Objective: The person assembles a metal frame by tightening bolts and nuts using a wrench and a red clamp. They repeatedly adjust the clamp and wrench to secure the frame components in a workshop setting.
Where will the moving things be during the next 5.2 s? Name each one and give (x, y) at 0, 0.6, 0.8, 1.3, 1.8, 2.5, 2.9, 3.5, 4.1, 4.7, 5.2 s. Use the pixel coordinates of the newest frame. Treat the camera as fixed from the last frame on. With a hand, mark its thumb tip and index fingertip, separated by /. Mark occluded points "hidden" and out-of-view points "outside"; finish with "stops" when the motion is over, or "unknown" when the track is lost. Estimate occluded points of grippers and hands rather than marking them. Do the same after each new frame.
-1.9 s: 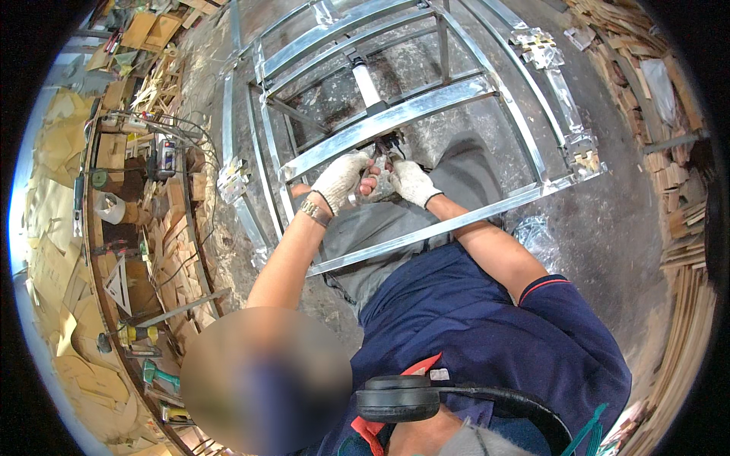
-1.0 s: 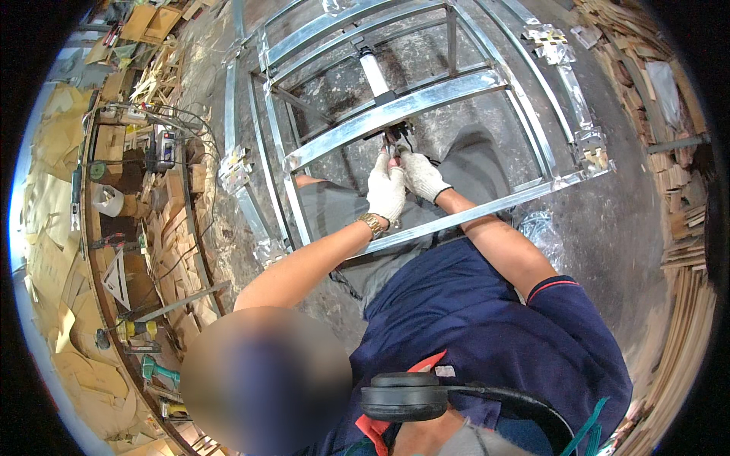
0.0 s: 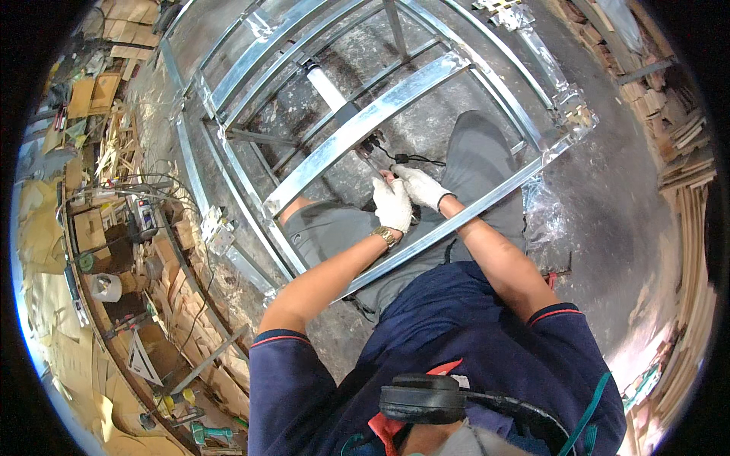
silver combination wrench: (375, 171) (374, 170) (373, 168) (364, 177) (342, 194) (335, 184) (337, 179) (351, 192) (363, 181) (370, 181) (364, 179)
left hand: (392, 180)/(389, 174) (390, 173)/(383, 172) (391, 174)/(382, 170) (376, 184)/(373, 183) (344, 183)/(350, 186) (337, 170)/(343, 180) (339, 170)/(352, 176) (351, 183)/(358, 191) (371, 188)/(369, 186) (391, 183)/(393, 196) (377, 183)/(375, 196)
right hand: (392, 177)/(394, 179) (394, 172)/(391, 172) (395, 173)/(391, 172) (390, 174)/(395, 180) (389, 176)/(393, 181) (388, 180)/(394, 182) (387, 180)/(392, 182) (387, 180)/(392, 180) (388, 177)/(396, 184) (389, 186)/(397, 185) (385, 192)/(397, 197)

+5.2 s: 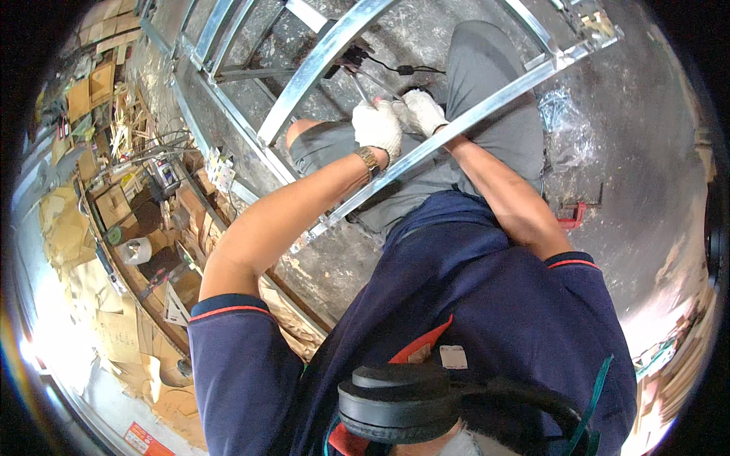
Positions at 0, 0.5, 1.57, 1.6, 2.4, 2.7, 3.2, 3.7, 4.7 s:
silver combination wrench: (363, 95) (356, 98) (384, 90) (380, 93) (393, 86) (489, 94) (620, 178) (482, 44) (479, 49)
silver combination wrench: (389, 91) (390, 108) (399, 97) (396, 99) (409, 86) (498, 86) (626, 186) (502, 43) (499, 58)
left hand: (378, 97)/(378, 111) (371, 99)/(366, 103) (392, 99)/(403, 109) (393, 98)/(407, 108) (403, 77)/(424, 83) (454, 109)/(445, 118) (451, 108)/(441, 113) (380, 74)/(358, 80) (340, 62)/(326, 53)
right hand: (391, 106)/(406, 111) (389, 124)/(395, 122) (399, 127)/(408, 127) (400, 125)/(409, 124) (416, 105)/(424, 109) (514, 117)/(517, 127) (614, 165)/(609, 197) (477, 44)/(493, 75) (457, 62)/(464, 93)

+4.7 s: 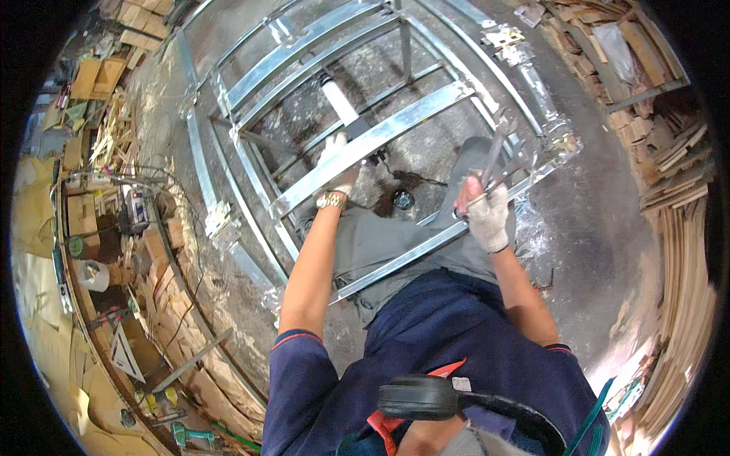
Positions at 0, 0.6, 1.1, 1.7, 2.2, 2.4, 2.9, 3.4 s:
silver combination wrench: (486, 169) (515, 194) (469, 120) hidden hidden hidden hidden (427, 123)
silver combination wrench: (498, 177) (522, 208) (478, 120) hidden hidden hidden hidden (433, 126)
small round dark container: (403, 199) (403, 199) (403, 199) (403, 199) (403, 199) (403, 199) (324, 114) (393, 214)
left hand: (356, 152)/(347, 140) (369, 265)/(360, 273) (347, 222)/(337, 236) (247, 100)/(244, 111) (287, 116)/(272, 109) (343, 127)/(321, 108) (331, 117)/(314, 107) (399, 226)/(389, 205)
right hand: (469, 177)/(467, 201) (503, 189)/(492, 202) (448, 134)/(459, 140) (317, 26)/(327, 26) (319, 20)/(331, 21) (317, 23)/(328, 21) outside/(317, 7) (424, 117)/(424, 126)

